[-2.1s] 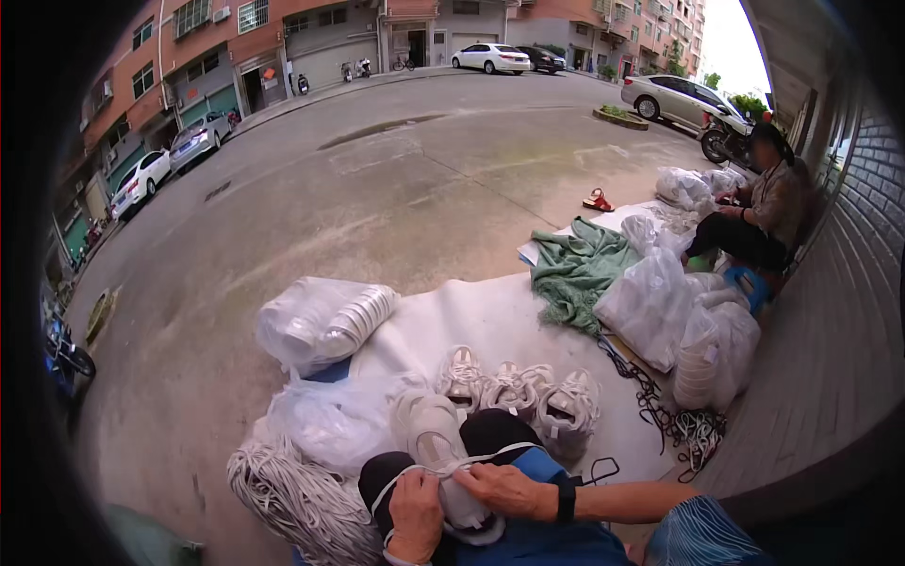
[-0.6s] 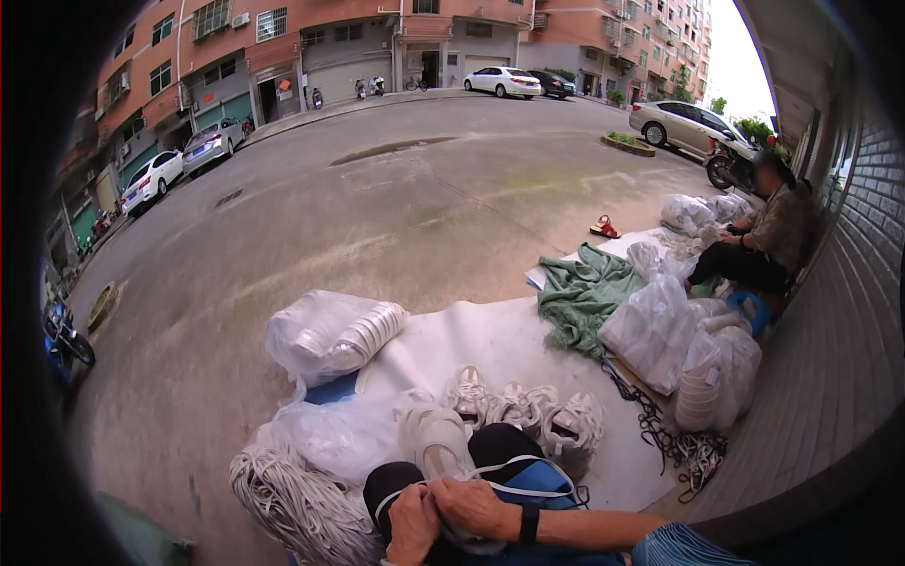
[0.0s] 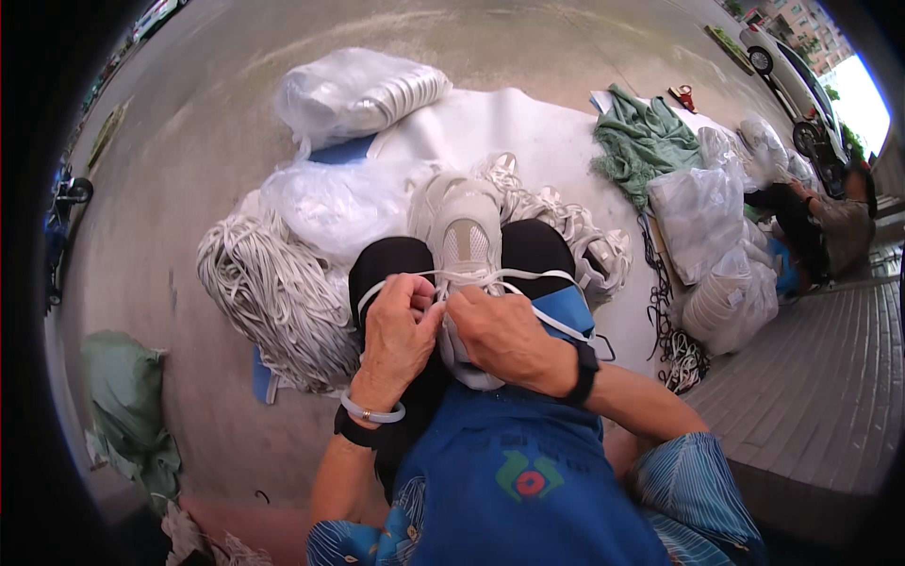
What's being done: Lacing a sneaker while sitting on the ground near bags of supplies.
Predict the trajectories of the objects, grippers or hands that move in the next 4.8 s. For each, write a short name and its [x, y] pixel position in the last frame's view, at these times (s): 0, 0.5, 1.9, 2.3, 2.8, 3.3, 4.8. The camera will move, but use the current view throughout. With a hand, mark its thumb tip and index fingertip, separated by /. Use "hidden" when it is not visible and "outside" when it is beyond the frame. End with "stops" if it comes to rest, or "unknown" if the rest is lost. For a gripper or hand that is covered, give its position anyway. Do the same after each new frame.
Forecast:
white flat shoelace: [468, 280] [479, 285] [515, 286] [512, 291] [517, 289] [512, 289] [496, 296]
left hand: [441, 303]/[427, 292] [490, 327]/[502, 347] [480, 385]/[480, 393] [512, 449]/[510, 461] [558, 473]/[551, 478] [560, 480]/[543, 486] [506, 475]/[500, 490]
right hand: [460, 327]/[457, 314] [481, 487]/[461, 467] [545, 461]/[511, 449] [567, 456]/[536, 445] [549, 463]/[517, 458] [532, 466]/[499, 463] [550, 350]/[534, 366]

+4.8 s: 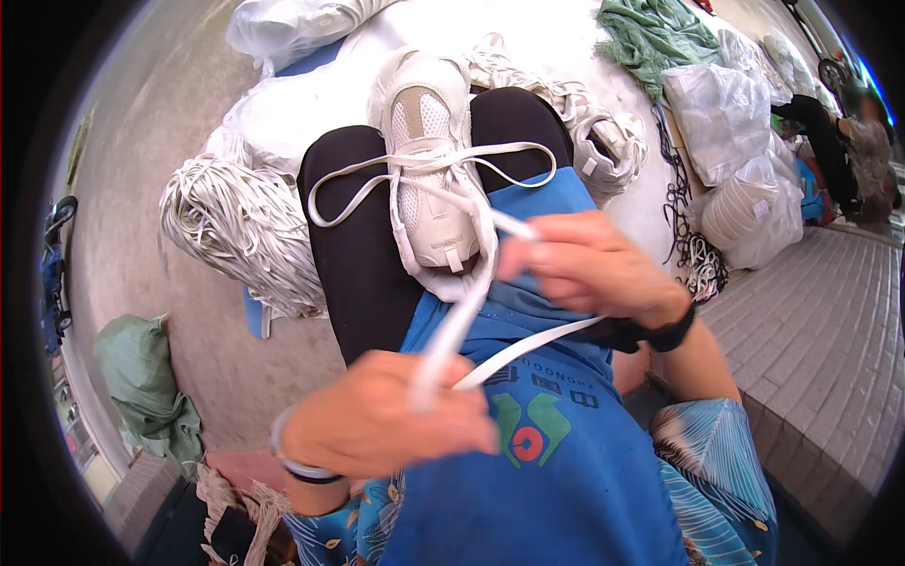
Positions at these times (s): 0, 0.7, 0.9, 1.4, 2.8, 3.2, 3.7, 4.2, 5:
white flat shoelace: [445, 177] [429, 185] [432, 180] [416, 173] [426, 173] [424, 163] [420, 167] [422, 185] [433, 176]
left hand: [463, 440]/[465, 449] [120, 450]/[125, 447] [103, 436]/[105, 415] [396, 186]/[385, 179] [397, 181]/[387, 177] [407, 179]/[401, 163] [396, 178]/[387, 169] [369, 186]/[363, 193] [120, 441]/[122, 436]
right hand: [533, 250]/[514, 272] [688, 200]/[679, 205] [618, 174]/[612, 171] [448, 181]/[449, 173] [462, 207]/[456, 186] [453, 218]/[431, 174] [451, 226]/[439, 175] [491, 217]/[493, 193] [577, 175]/[593, 176]

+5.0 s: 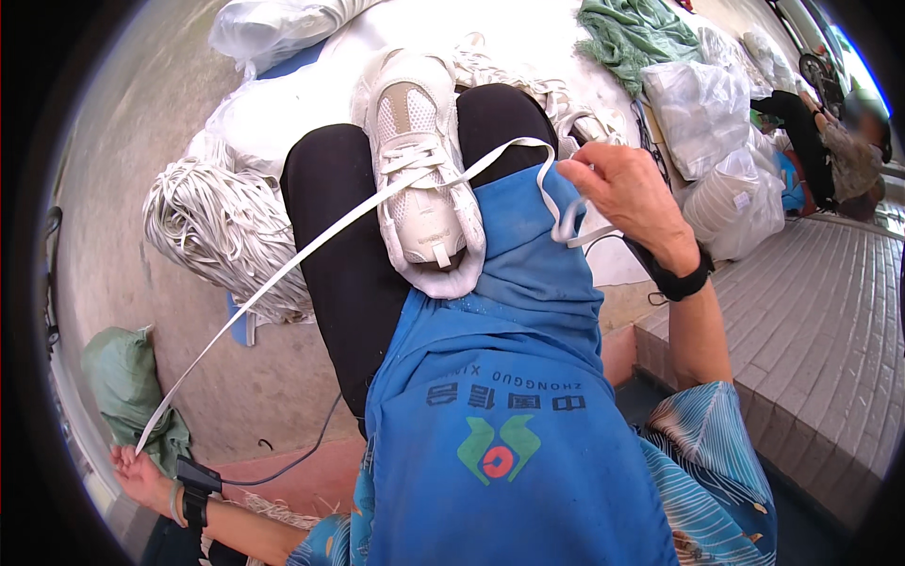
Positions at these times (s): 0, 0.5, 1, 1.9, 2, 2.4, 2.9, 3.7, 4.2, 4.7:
left hand: [111, 457]/[112, 451] [293, 251]/[306, 237] [359, 213]/[365, 216] [369, 184]/[367, 200] [371, 185]/[372, 198] [364, 195]/[365, 200] [381, 224]/[364, 189] [383, 198]/[388, 183] [471, 277]/[471, 274] [438, 277]/[448, 258]
right hand: [562, 168]/[577, 170] [470, 193]/[476, 180] [526, 168]/[529, 161] [548, 219]/[558, 207] [551, 224]/[561, 213] [591, 158]/[561, 165] [572, 242]/[561, 222] [522, 264]/[521, 252] [563, 167]/[543, 168] [594, 207]/[588, 181]

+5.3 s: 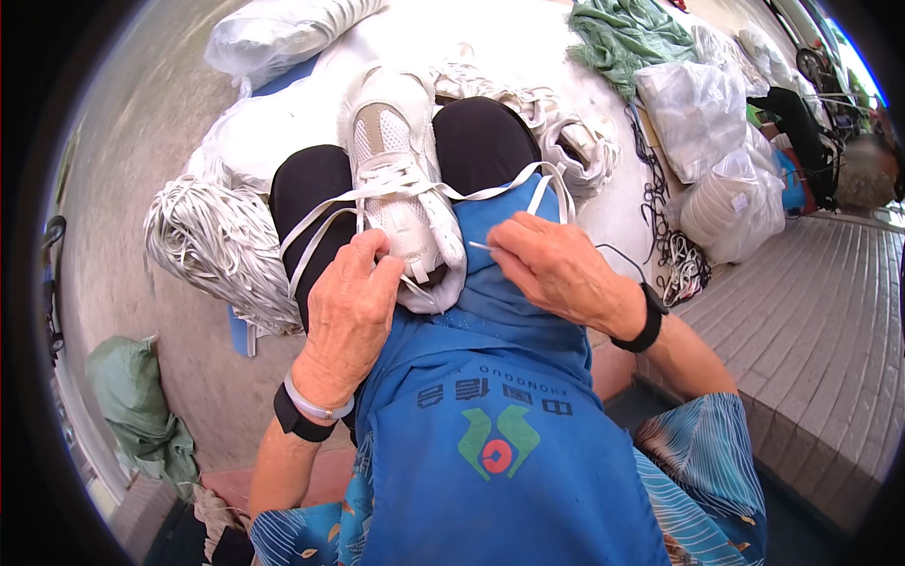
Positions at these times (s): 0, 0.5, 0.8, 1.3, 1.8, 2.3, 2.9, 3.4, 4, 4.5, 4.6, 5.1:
white flat shoelace: [399, 187] [395, 184] [397, 180] [398, 174] [400, 174] [399, 184] [386, 202] [384, 200] [390, 222] [403, 202] stops
left hand: [387, 282]/[394, 267] [401, 264]/[408, 240] [403, 215]/[403, 198] [411, 209]/[407, 187] [417, 202]/[413, 196] [397, 267]/[394, 266] [354, 295]/[390, 307] [358, 327]/[380, 355] [482, 440]/[485, 441] [375, 204]/[369, 195] [375, 204]/[370, 193] [374, 214]/[363, 212]
right hand: [499, 261]/[501, 252] [447, 191]/[456, 190] [449, 196]/[449, 191] [447, 194]/[451, 189] [447, 220]/[446, 204] [456, 218]/[436, 191] [368, 542]/[354, 523] [427, 413]/[368, 401] [382, 278]/[362, 303] [447, 260]/[438, 212] [450, 256]/[432, 195] [449, 261]/[428, 218]

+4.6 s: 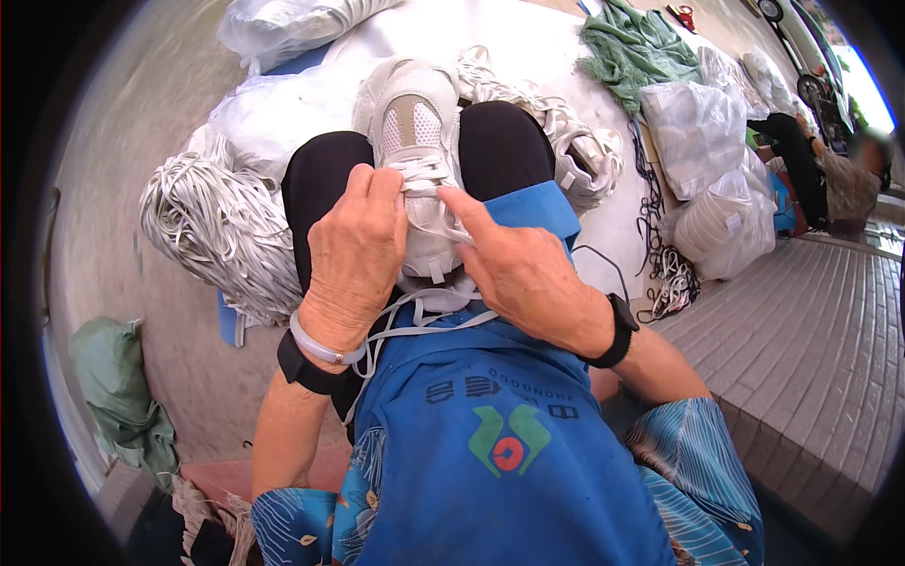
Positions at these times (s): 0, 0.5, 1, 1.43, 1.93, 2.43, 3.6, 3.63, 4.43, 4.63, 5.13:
left hand: [397, 196]/[394, 185] [395, 207]/[384, 203] [392, 213]/[389, 212] [428, 267]/[426, 276] [434, 282]/[457, 301] [314, 306]/[337, 355] [126, 371]/[122, 340] [143, 356]/[138, 323] [362, 234]/[364, 237] [361, 219]/[363, 220] [366, 211]/[366, 218]
right hand: [469, 255]/[456, 193] [467, 260]/[449, 216] [450, 297]/[453, 290] [414, 347]/[401, 324] [460, 263]/[448, 263] [475, 211]/[465, 237] [598, 159]/[595, 158] [586, 169]/[581, 166] [519, 253]/[515, 246] [517, 247]/[515, 240] [508, 271]/[503, 257]

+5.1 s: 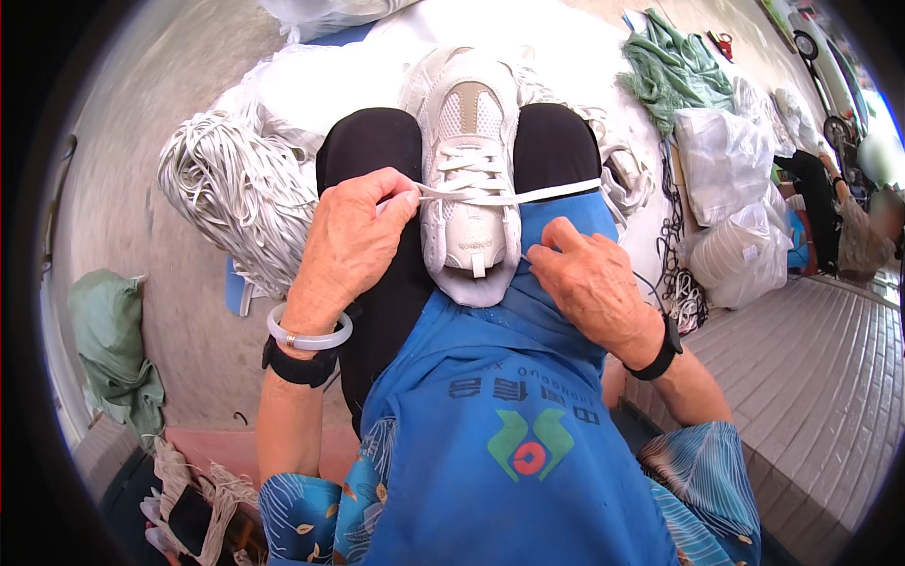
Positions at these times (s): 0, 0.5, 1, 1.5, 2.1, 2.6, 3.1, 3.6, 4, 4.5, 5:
white flat shoelace: [468, 194] [468, 194] [473, 187] [466, 188] [470, 185] [472, 186] [472, 182] [458, 181] [477, 180] [458, 163] [464, 166]
left hand: [408, 194]/[406, 201] [423, 196]/[418, 197] [437, 239]/[415, 190] [401, 219]/[413, 181] [422, 206]/[433, 194] [433, 243]/[448, 217] [457, 274]/[459, 266] [430, 223]/[426, 219] [433, 213]/[433, 212] [430, 209]/[429, 207] [448, 213]/[440, 210]
right hand: [542, 274]/[538, 259] [534, 207]/[532, 204] [532, 202]/[529, 206] [522, 214]/[524, 217] [499, 228]/[523, 207] [520, 230]/[530, 202] [518, 233]/[511, 210] [489, 214]/[484, 205] [515, 239]/[506, 230] [489, 195]/[480, 177] [495, 233]/[497, 221]

